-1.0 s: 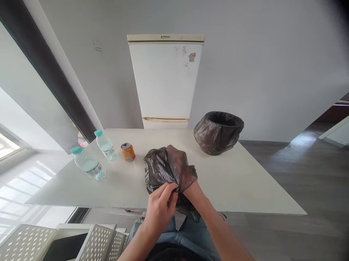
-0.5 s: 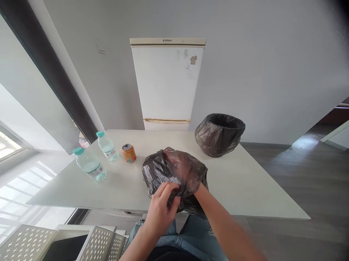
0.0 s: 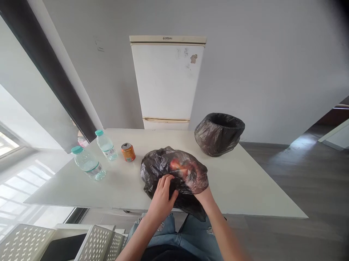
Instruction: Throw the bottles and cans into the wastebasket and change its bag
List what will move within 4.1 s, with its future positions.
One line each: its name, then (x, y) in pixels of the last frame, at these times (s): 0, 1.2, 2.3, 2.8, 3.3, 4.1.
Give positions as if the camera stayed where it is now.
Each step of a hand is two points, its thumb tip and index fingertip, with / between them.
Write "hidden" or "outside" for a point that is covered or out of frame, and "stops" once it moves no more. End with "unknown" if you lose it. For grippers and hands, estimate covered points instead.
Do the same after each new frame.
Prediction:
loose black plastic bag: (173, 178) (177, 178) (174, 180) (172, 188) (165, 205) (170, 218)
orange soda can: hidden (158, 182) (118, 168) stops
left hand: (173, 189)/(176, 179) (159, 192)/(150, 175) (148, 185)/(143, 174) (142, 189)/(145, 184) (126, 189)/(130, 181) (135, 200)/(138, 194)

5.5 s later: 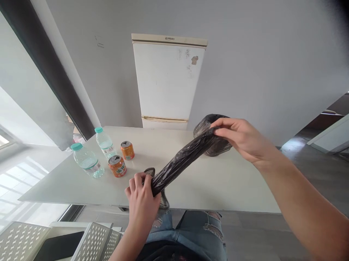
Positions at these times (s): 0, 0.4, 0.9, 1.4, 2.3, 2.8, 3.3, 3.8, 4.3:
loose black plastic bag: (181, 161) (192, 154) (179, 187) (193, 168) (191, 178) (189, 177) (190, 178) (192, 179) (193, 177)
left hand: (150, 190)/(152, 181) (145, 190)/(137, 171) (190, 193)/(190, 186) (156, 174)/(162, 175) (171, 178)/(176, 172) (189, 191)/(186, 174) (171, 186)/(168, 170) (163, 182)/(163, 167) (164, 184)/(164, 174)
right hand: (213, 130)/(210, 130) (229, 128)/(228, 125) (196, 210)/(189, 212) (233, 161)/(232, 161) (221, 174)/(216, 168) (189, 185)/(187, 171) (213, 181)/(213, 170) (232, 177)/(233, 174) (229, 168)/(223, 168)

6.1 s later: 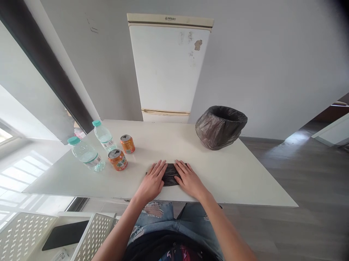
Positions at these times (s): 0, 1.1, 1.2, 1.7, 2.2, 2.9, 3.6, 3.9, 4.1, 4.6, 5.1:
left hand: (160, 179)/(168, 165) (167, 180)/(168, 165) (172, 180)/(168, 163) (180, 162)/(182, 155) (176, 162)/(175, 157) (170, 178)/(167, 165) (166, 177)/(165, 165) (159, 177)/(161, 166) (157, 175)/(159, 166) (154, 180)/(158, 166) (148, 173)/(158, 165)
right hand: (175, 176)/(173, 164) (176, 177)/(173, 165) (177, 176)/(174, 163) (186, 170)/(183, 159) (184, 170)/(183, 160) (184, 170)/(182, 160) (184, 170)/(183, 160) (183, 170)/(182, 160) (188, 166)/(184, 157) (186, 180)/(180, 167) (191, 168)/(184, 168)

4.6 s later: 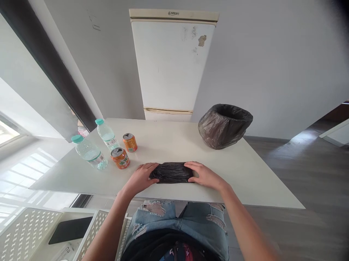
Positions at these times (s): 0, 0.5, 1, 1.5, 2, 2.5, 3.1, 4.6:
loose black plastic bag: (172, 173) (172, 167) (171, 176) (181, 173) (185, 173) (173, 173) (173, 177) (177, 171)
left hand: (156, 179)/(160, 165) (151, 171)/(160, 163) (169, 180)/(173, 174) (171, 182)/(173, 173) (166, 182)/(171, 183) (166, 179)/(171, 177) (166, 183)/(173, 180) (147, 172)/(151, 173)
right hand: (188, 179)/(182, 166) (193, 167)/(186, 167) (186, 175)/(180, 165) (183, 166)/(178, 165) (196, 161)/(195, 162) (182, 175)/(171, 164) (174, 179)/(169, 163) (164, 182)/(159, 169)

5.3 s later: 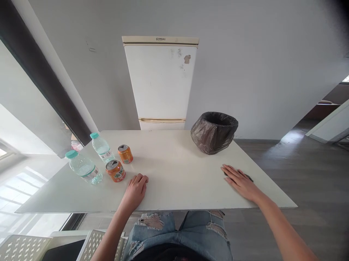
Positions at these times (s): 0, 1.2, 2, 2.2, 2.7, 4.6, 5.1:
wastebasket lined with a black bag: (214, 133) (212, 132) (188, 141) (173, 152) (165, 153) stops
clear plastic bottle with teal cap: (85, 168) (85, 168) (85, 168) (85, 168) (85, 168) (130, 184) (194, 233)
left hand: (143, 183)/(147, 184) (143, 183)/(147, 184) (143, 183)/(147, 184) (143, 183)/(147, 184) (143, 184)/(147, 184) (133, 188)/(125, 169) (176, 230)/(185, 206)
right hand: (226, 179)/(220, 168) (214, 134)/(215, 123) (200, 142)/(195, 135) (188, 153)/(181, 147) (181, 156)/(173, 151) (200, 232)/(192, 225) unknown

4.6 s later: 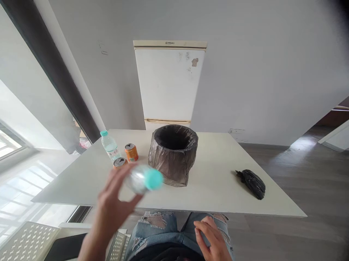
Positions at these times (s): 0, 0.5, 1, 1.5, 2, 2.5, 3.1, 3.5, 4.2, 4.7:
clear plastic bottle with teal cap: (139, 179) (199, 231) (178, 172) (166, 138) (161, 141) stops
clear plastic bottle with teal cap: (111, 146) (111, 146) (111, 146) (111, 146) (111, 146) (111, 146) (141, 158) (183, 140) (179, 137) (175, 140)
left hand: (141, 184)/(134, 165) (180, 227)/(190, 204) (162, 214)/(165, 198) (156, 204)/(161, 199) (110, 165)/(110, 165) (117, 146)/(105, 142) (142, 164)/(135, 150) (135, 175)/(127, 169) (127, 179)/(128, 181) (131, 176)/(118, 174)

